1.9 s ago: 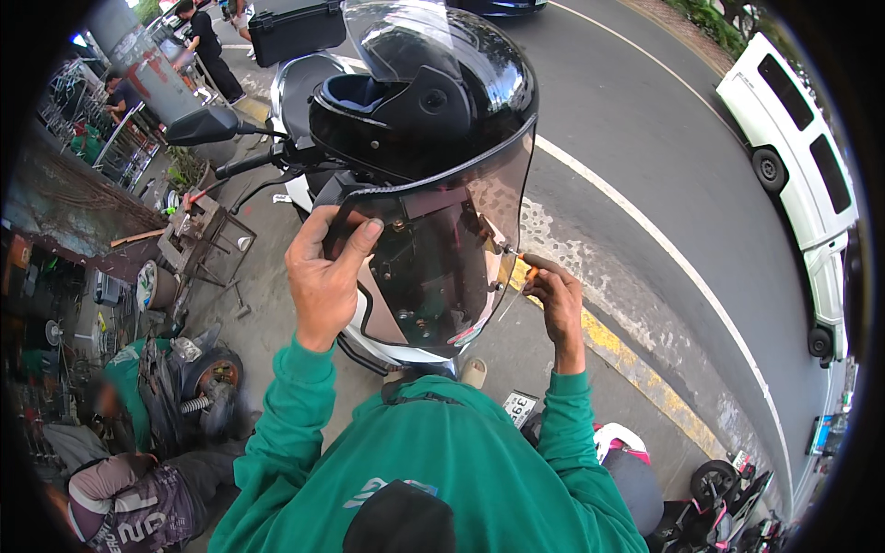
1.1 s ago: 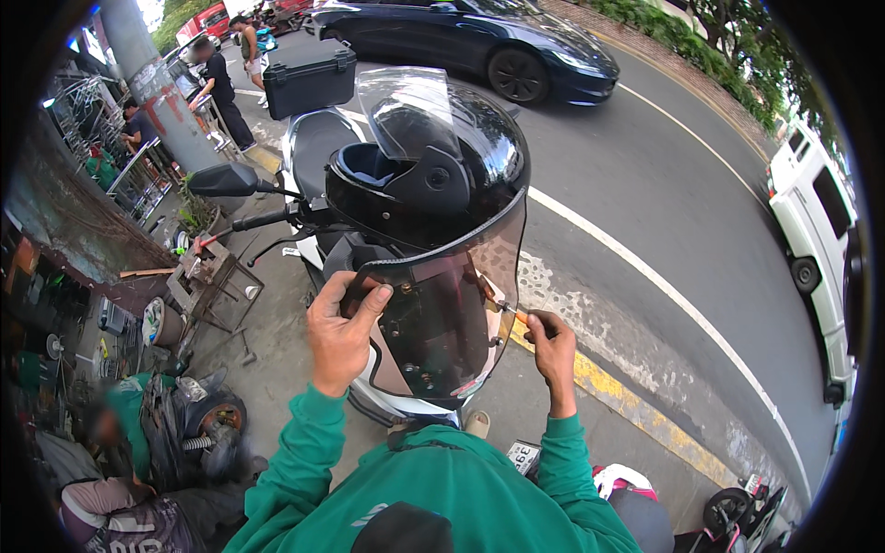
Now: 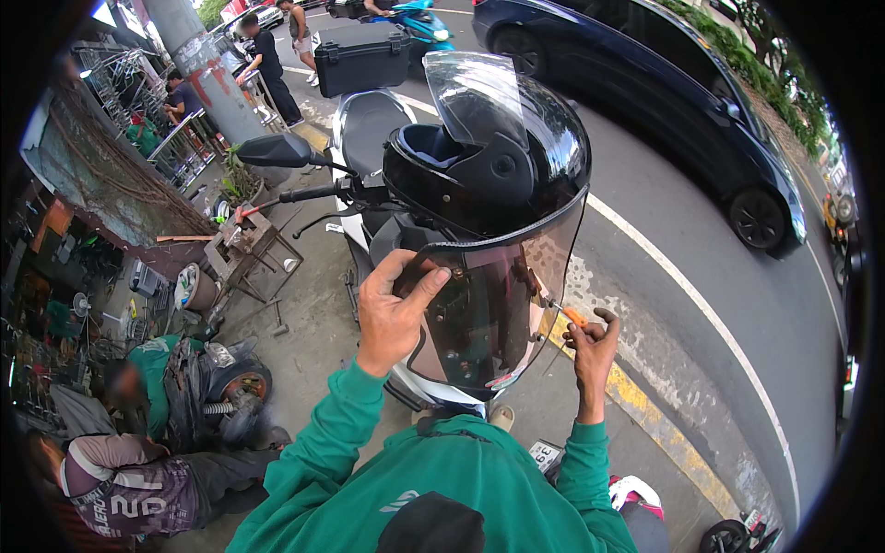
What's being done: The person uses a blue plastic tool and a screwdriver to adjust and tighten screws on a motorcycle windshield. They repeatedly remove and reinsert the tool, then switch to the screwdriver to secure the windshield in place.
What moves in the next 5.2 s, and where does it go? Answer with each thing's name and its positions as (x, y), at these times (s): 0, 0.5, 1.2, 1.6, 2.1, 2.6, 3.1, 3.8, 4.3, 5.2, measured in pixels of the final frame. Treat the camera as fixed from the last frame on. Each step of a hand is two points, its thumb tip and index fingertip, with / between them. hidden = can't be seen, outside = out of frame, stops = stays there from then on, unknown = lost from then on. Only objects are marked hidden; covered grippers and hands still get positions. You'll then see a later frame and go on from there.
orange-handled T hex screwdriver: (573, 317) (567, 315) (575, 319) (574, 316) (573, 317) (573, 315) (567, 314) (580, 321) (562, 318) (554, 347)
right hand: (575, 324)/(578, 316) (577, 321)/(575, 315) (577, 325)/(578, 316) (577, 319)/(580, 311) (568, 322)/(574, 314) (577, 317)/(596, 302) (571, 327)/(571, 319) (578, 315)/(582, 306) (551, 306)/(553, 313) (560, 298)/(553, 316)

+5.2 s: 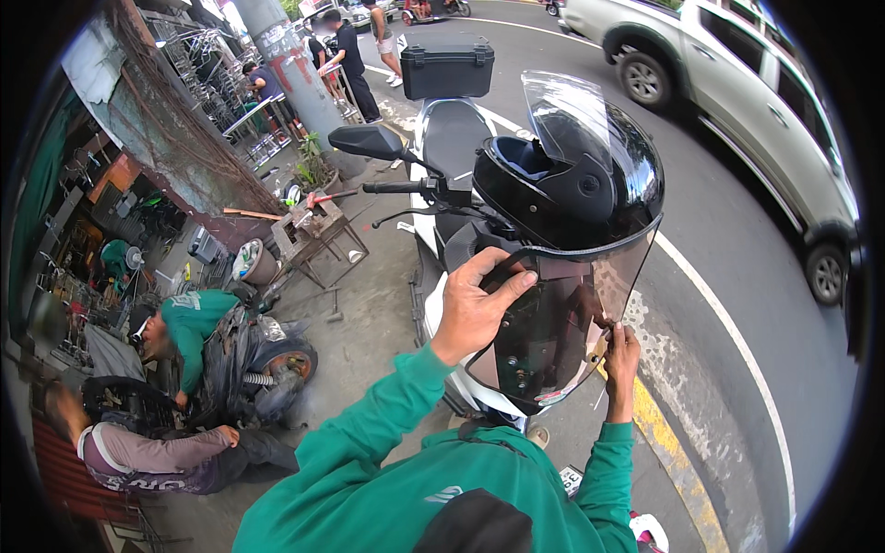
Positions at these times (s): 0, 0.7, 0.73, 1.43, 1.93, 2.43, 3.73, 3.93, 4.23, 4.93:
left hand: (531, 278)/(520, 272) (528, 275)/(518, 274) (528, 275)/(518, 273) (522, 275)/(512, 273) (519, 271)/(508, 271) (517, 274)/(507, 273) (522, 272)/(511, 271) (519, 271)/(509, 270) stops

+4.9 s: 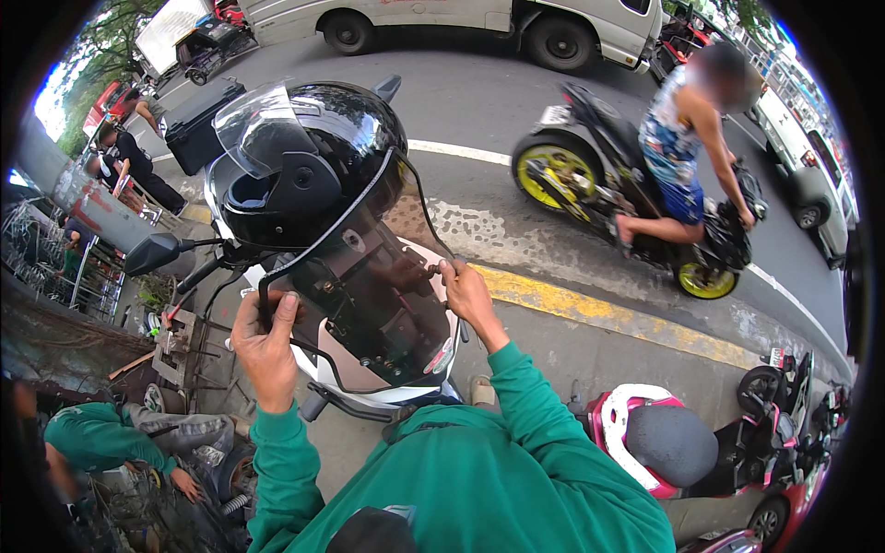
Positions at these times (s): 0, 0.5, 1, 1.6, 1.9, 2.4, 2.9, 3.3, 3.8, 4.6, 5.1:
orange-handled T hex screwdriver: hidden hidden (498, 448) hidden hidden hidden hidden hidden hidden (441, 247) (434, 242)
small windshield screw: (436, 268) (468, 265) (496, 444) (505, 526) (509, 523) hidden hidden hidden hidden hidden hidden
left hand: (290, 295)/(285, 298) (283, 295)/(280, 296) (250, 252)/(242, 233) (316, 234)/(311, 206) (329, 230)/(323, 206) (256, 225)/(255, 207) (290, 337)/(298, 286) (321, 329)/(330, 310) (314, 344)/(319, 329) (314, 350)/(317, 336) (314, 355)/(315, 338)
right hand: (443, 264)/(452, 273) (473, 267)/(478, 267) (492, 443)/(495, 446) (501, 522)/(502, 524) (508, 524)/(511, 525) (497, 524)/(499, 526) (497, 420)/(491, 422) (478, 226)/(470, 225) (446, 242)/(435, 250) (439, 248)/(417, 256) (443, 255)/(421, 264)

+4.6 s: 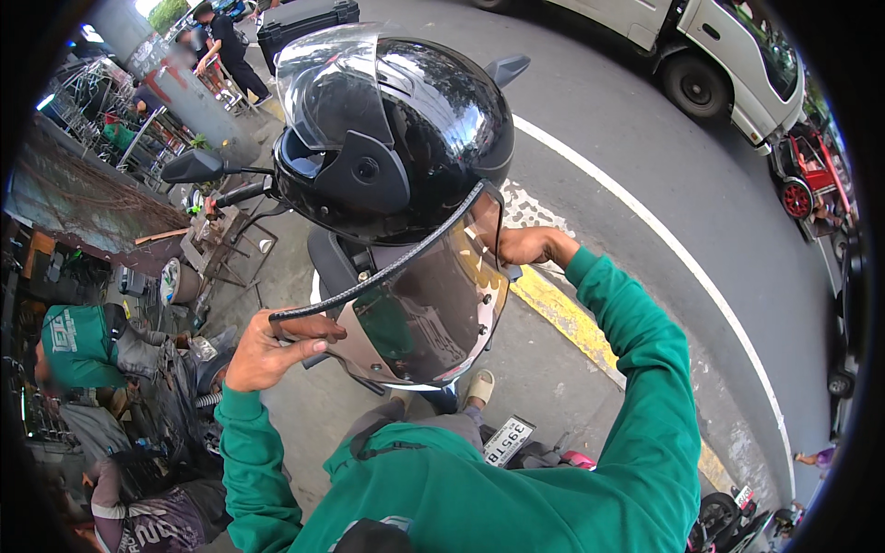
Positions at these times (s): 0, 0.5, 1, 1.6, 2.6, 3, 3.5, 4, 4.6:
orange-handled T hex screwdriver: (503, 263) (499, 254) (502, 254) (502, 244) (508, 246) (510, 250) (547, 279) (534, 350) (506, 362)
left hand: (325, 348)/(334, 332) (324, 352)/(331, 333) (317, 366)/(317, 348) (319, 367)/(316, 349) (320, 351)/(321, 344) (316, 334)/(308, 321) (311, 333)/(304, 323) (304, 335)/(301, 322) (311, 325)/(316, 314)
right hand: (501, 264)/(475, 259) (502, 273)/(476, 269) (502, 274)/(491, 274) (495, 268)/(479, 263) (494, 260)/(474, 253) (491, 261)/(477, 250) (554, 242)/(542, 256) (535, 349)/(531, 343) (508, 341)/(507, 345)

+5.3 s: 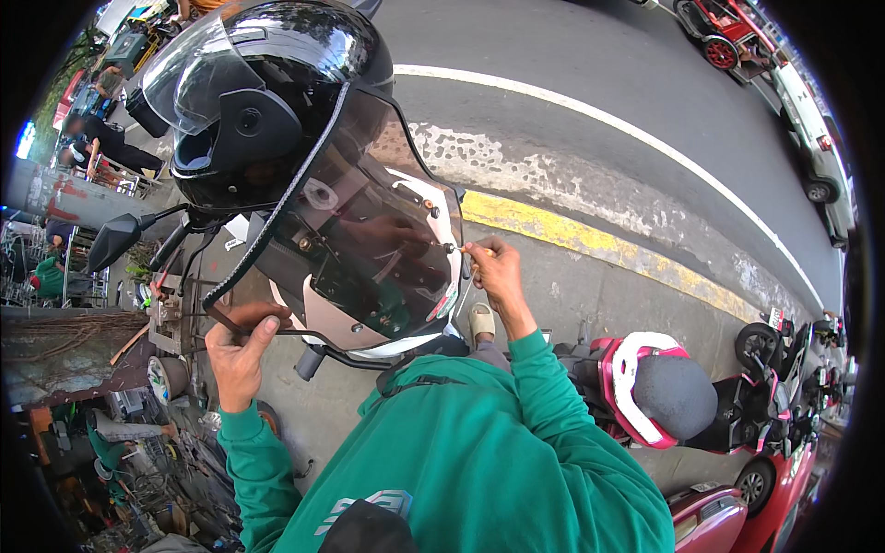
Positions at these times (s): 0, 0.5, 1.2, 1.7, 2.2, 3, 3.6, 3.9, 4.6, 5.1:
orange-handled T hex screwdriver: (478, 265) (467, 264) (474, 263) (476, 255) (474, 263) (481, 246) (481, 241) (472, 225) (473, 238) (484, 245)
left hand: (272, 319)/(274, 310) (275, 319)/(276, 309) (277, 323)/(276, 316) (278, 328)/(274, 321) (279, 331)/(272, 323) (298, 309)/(294, 294) (288, 307)/(291, 296) (287, 313)/(286, 303) stops
right hand: (466, 244)/(470, 253) (463, 239)/(464, 246) (461, 245)/(467, 255) (462, 246)/(471, 252) (461, 250)/(470, 260) (476, 238)/(472, 236) (465, 241)/(469, 235) (485, 234)/(474, 221) (475, 238)/(475, 211) (479, 261)/(471, 251)

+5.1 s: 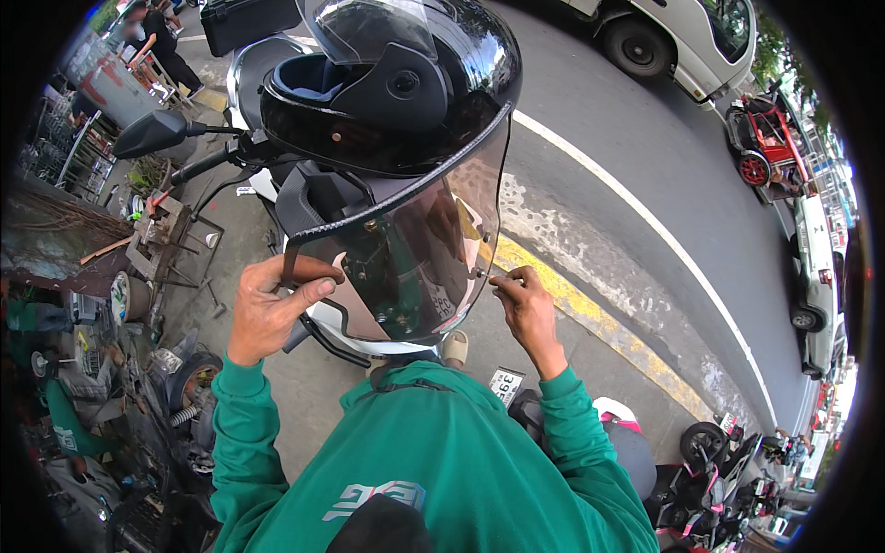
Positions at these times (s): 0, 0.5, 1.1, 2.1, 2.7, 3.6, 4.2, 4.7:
left hand: (331, 285)/(330, 273) (331, 287)/(330, 275) (328, 295)/(328, 285) (360, 270)/(353, 253) stops
right hand: (502, 293)/(499, 282) (514, 282)/(520, 274) (505, 282)/(505, 271) (516, 277)/(529, 265) (522, 264)/(519, 262) (515, 279)/(518, 272) (518, 278)/(526, 267) (513, 270)/(518, 262)

